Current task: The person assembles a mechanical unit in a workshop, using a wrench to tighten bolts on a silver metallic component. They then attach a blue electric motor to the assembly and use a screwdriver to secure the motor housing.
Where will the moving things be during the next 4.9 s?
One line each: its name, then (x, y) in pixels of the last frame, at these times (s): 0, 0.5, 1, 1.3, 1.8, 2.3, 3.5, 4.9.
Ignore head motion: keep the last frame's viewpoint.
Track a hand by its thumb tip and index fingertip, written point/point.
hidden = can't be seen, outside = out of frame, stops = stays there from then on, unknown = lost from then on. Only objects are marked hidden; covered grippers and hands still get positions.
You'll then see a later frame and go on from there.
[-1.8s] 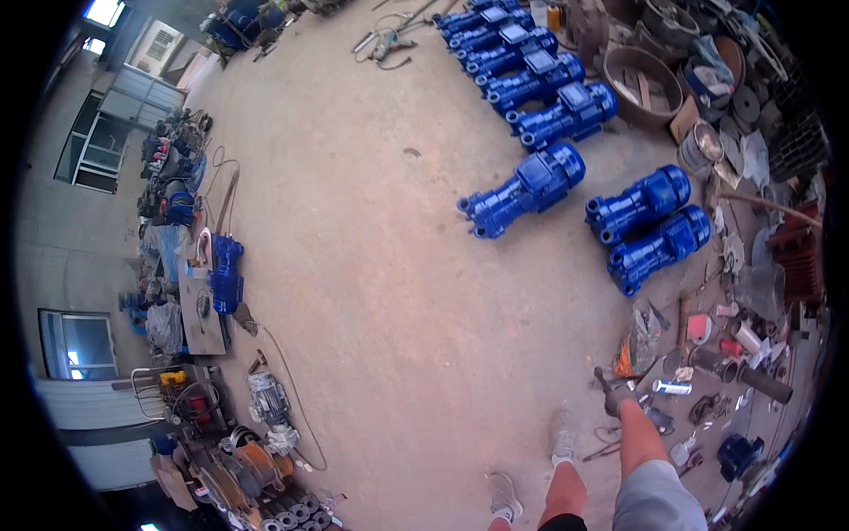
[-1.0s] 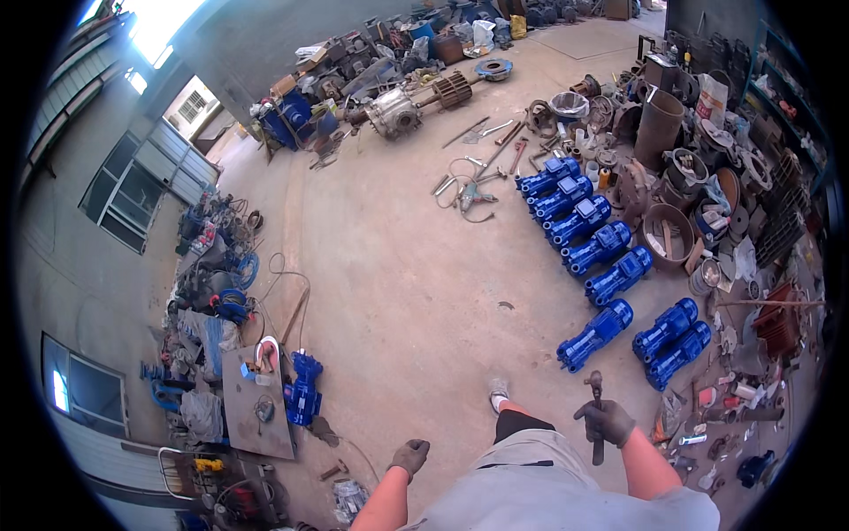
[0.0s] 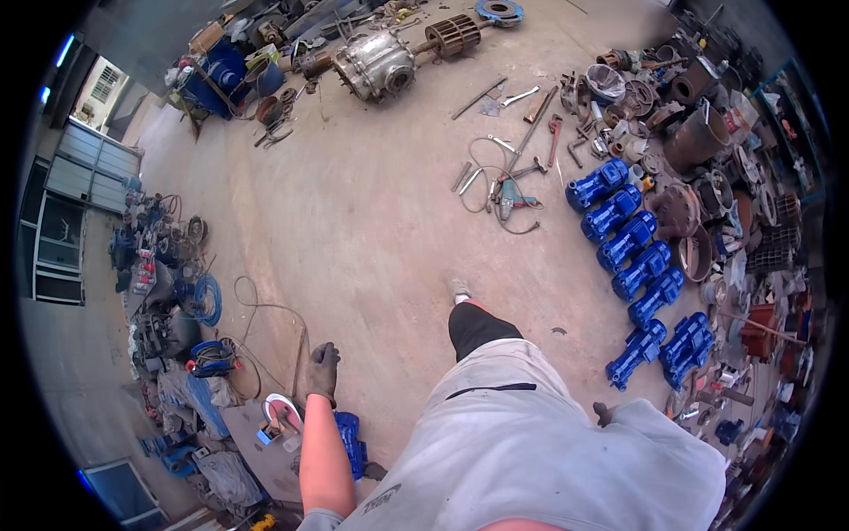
dark ratchet wrench: (601, 412) (441, 192) (316, 117) (328, 157) (367, 163) (415, 151) (385, 155) (414, 79)
chrome socket extension bar: (470, 182) (470, 182) (470, 182) (470, 182) (472, 181) (463, 178) (398, 144) (410, 58)
dark socket adapter: hidden hidden hidden (487, 217) (487, 217) (487, 217) (491, 216) (442, 87)
left hand: (334, 347)/(336, 346) (330, 220)/(326, 226) (322, 121)/(317, 128) (332, 160)/(321, 164) (375, 169)/(373, 173) (425, 149)/(420, 156) (388, 163)/(388, 160) (419, 83)/(424, 89)
right hand: (593, 406)/(601, 419) (434, 203)/(447, 204) (400, 150)/(406, 157) (433, 202)/(440, 212) (459, 193)/(465, 200) (459, 197)/(458, 206) (482, 213)/(493, 214) (427, 80)/(438, 80)

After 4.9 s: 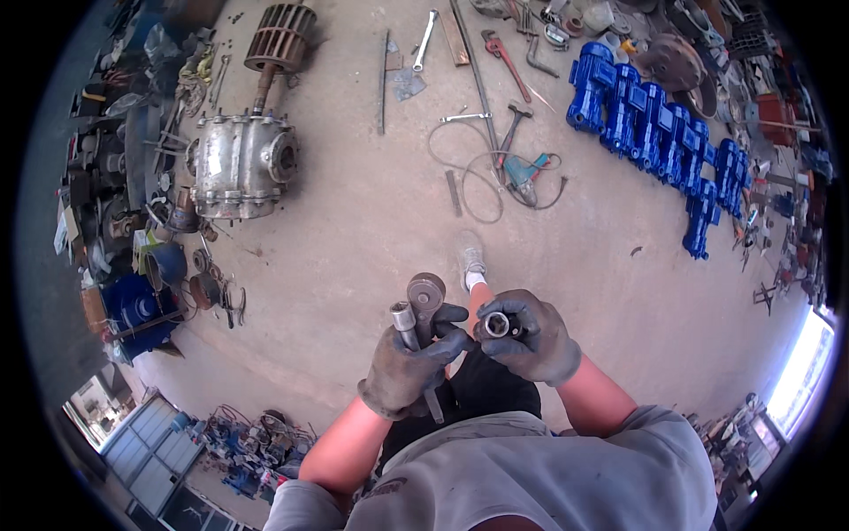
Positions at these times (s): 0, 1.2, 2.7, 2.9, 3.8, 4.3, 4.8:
dark ratchet wrench: (424, 319) outside (281, 499) (298, 479) (394, 469) outside (615, 521)
chrome socket extension bar: (417, 356) outside outside outside (386, 529) outside (590, 530)
dark socket adapter: (512, 328) outside hidden hidden hidden hidden hidden
small steel socket: (496, 324) outside hidden hidden hidden hidden hidden
left hand: (458, 341)/(459, 320) outside (326, 511)/(324, 505) (342, 490)/(336, 485) (442, 486)/(435, 471) outside (621, 525)/(616, 515)
right hand: (480, 344)/(486, 312) outside (474, 345)/(475, 339) (498, 312)/(507, 304) (539, 371)/(531, 351) outside (554, 525)/(561, 514)

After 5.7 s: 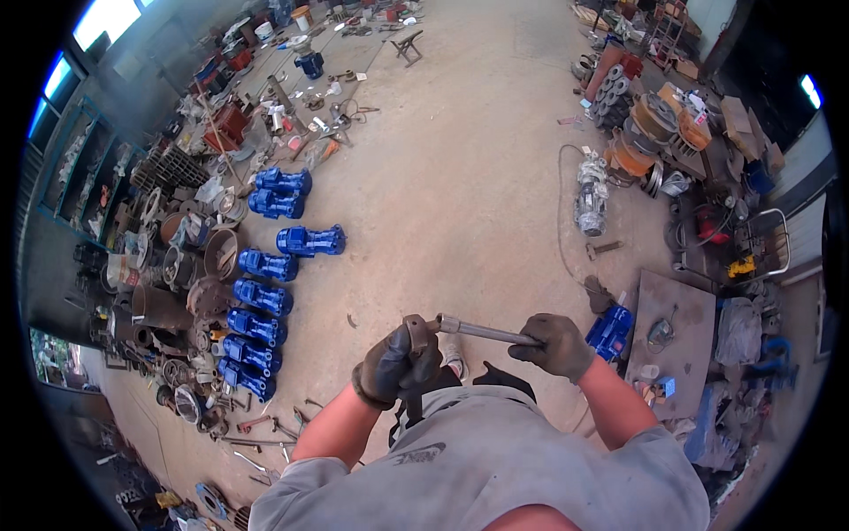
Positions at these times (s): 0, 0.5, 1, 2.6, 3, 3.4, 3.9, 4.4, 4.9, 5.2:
dark ratchet wrench: (417, 348) (489, 98) (462, 3) outside outside outside outside outside outside outside
chrome socket extension bar: (488, 333) (526, 144) (492, 18) outside outside outside outside outside outside outside
left hand: (395, 325)/(424, 354) (479, 78)/(491, 97) outside/(461, 7) outside outside outside outside outside outside outside
right hand: (511, 356)/(525, 346) (543, 155)/(551, 148) (508, 39)/(514, 35) outside outside outside outside outside outside outside

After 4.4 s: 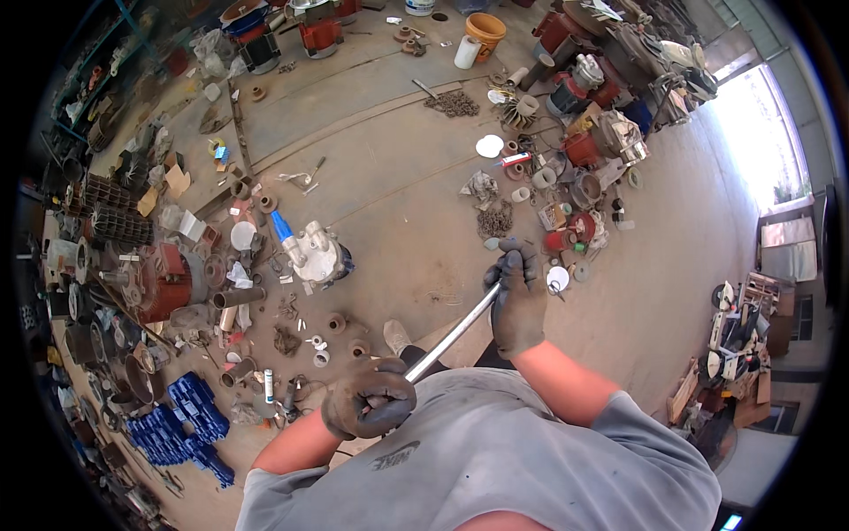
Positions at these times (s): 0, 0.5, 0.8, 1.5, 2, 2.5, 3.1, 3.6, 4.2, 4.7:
dark ratchet wrench: (378, 396) (344, 370) (459, 299) (480, 185) (390, 226) (307, 181) (284, 192) (305, 212) (289, 204) (294, 186)
chrome socket extension bar: (454, 335) (425, 250) (435, 188) (405, 222) (353, 232) (308, 223) (300, 224) (305, 224) (306, 220) (300, 224)
dark socket adapter: (504, 280) (471, 173) (418, 117) (328, 250) (317, 233) (291, 232) hidden hidden hidden hidden
small steel socket: hidden (482, 151) (413, 97) hidden hidden hidden hidden hidden hidden hidden
left hand: (406, 404)/(407, 395) (363, 361)/(383, 366) (471, 277)/(475, 271) (324, 267)/(350, 246) (351, 227)/(360, 217) (312, 218)/(317, 208) (299, 229)/(295, 217) (307, 222)/(308, 216) (321, 213)/(324, 212) (303, 221)/(309, 212)
right hand: (512, 251)/(502, 243) (481, 106)/(425, 150) (399, 70)/(359, 103) (471, 200)/(447, 197) (389, 235)/(377, 228) (315, 215)/(317, 206) (296, 221)/(297, 215) (305, 227)/(311, 220) (294, 209)/(286, 210) (303, 210)/(295, 204)

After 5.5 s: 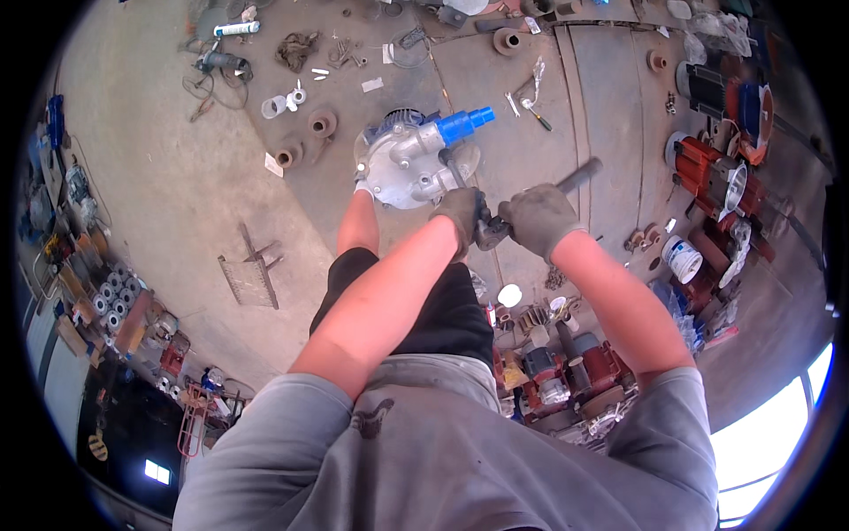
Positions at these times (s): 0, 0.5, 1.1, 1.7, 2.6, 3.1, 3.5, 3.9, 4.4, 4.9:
dark ratchet wrench: (537, 206) (533, 203) (531, 167) (517, 217) (435, 276) (434, 266) (470, 227) (517, 209) (518, 228) (432, 268)
chrome socket extension bar: (466, 194) (460, 190) (462, 182) (454, 188) (452, 200) (458, 192) (454, 185) (448, 183) (451, 189) (457, 190)
left hand: (477, 191)/(482, 195) (467, 186)/(471, 187) (469, 184)/(475, 188) (455, 190)/(460, 201) (462, 193)/(469, 199) (469, 184)/(471, 186) (456, 179)/(458, 186) (449, 183)/(456, 189) (452, 185)/(459, 190) (461, 189)/(469, 194)
right hand: (510, 223)/(512, 217) (505, 222)/(508, 221) (505, 207)/(505, 200) (479, 229)/(482, 220) (430, 256)/(425, 248) (430, 236)/(428, 238) (455, 235)/(450, 234) (478, 228)/(476, 222) (483, 233)/(479, 225) (425, 243)/(418, 243)

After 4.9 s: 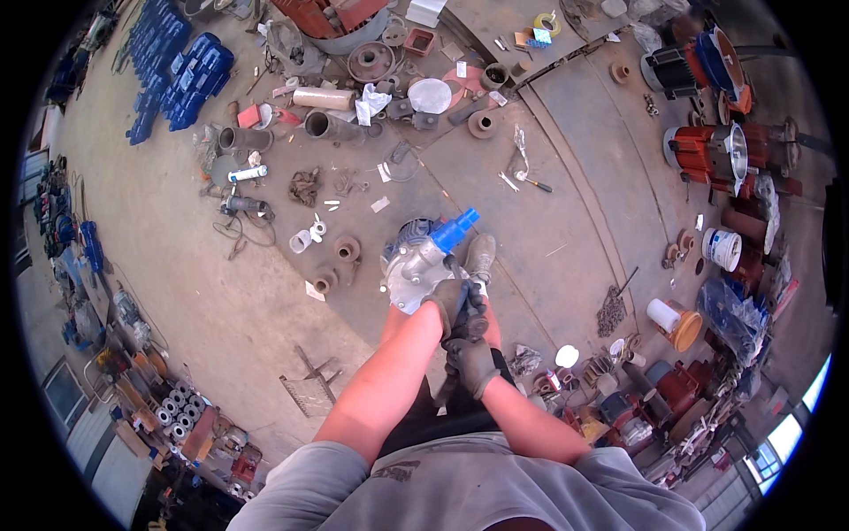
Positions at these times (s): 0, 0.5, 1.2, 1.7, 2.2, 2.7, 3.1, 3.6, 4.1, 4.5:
dark ratchet wrench: (459, 361) (482, 322) (481, 331) (508, 305) (511, 307) (465, 350) (443, 358) (499, 299) (491, 328) (472, 336)
chrome socket extension bar: (464, 288) (467, 283) (465, 288) (460, 284) (471, 284) (452, 280) stops
left hand: (470, 285)/(477, 287) (468, 272)/(473, 277) (472, 279)/(481, 282) (465, 277)/(471, 285) (471, 270)/(481, 266) (480, 291)/(472, 306) (495, 299)/(465, 309) (463, 283)/(468, 286) (466, 283)/(469, 289) (478, 293)/(468, 305)
right hand: (447, 342)/(441, 343) (469, 319)/(465, 322) (463, 331)/(458, 332) (476, 316)/(472, 305) (500, 321)/(497, 317) (447, 339)/(445, 330) (432, 329)/(430, 325) (509, 307)/(526, 297) (491, 328)/(499, 344) (473, 341)/(475, 356)

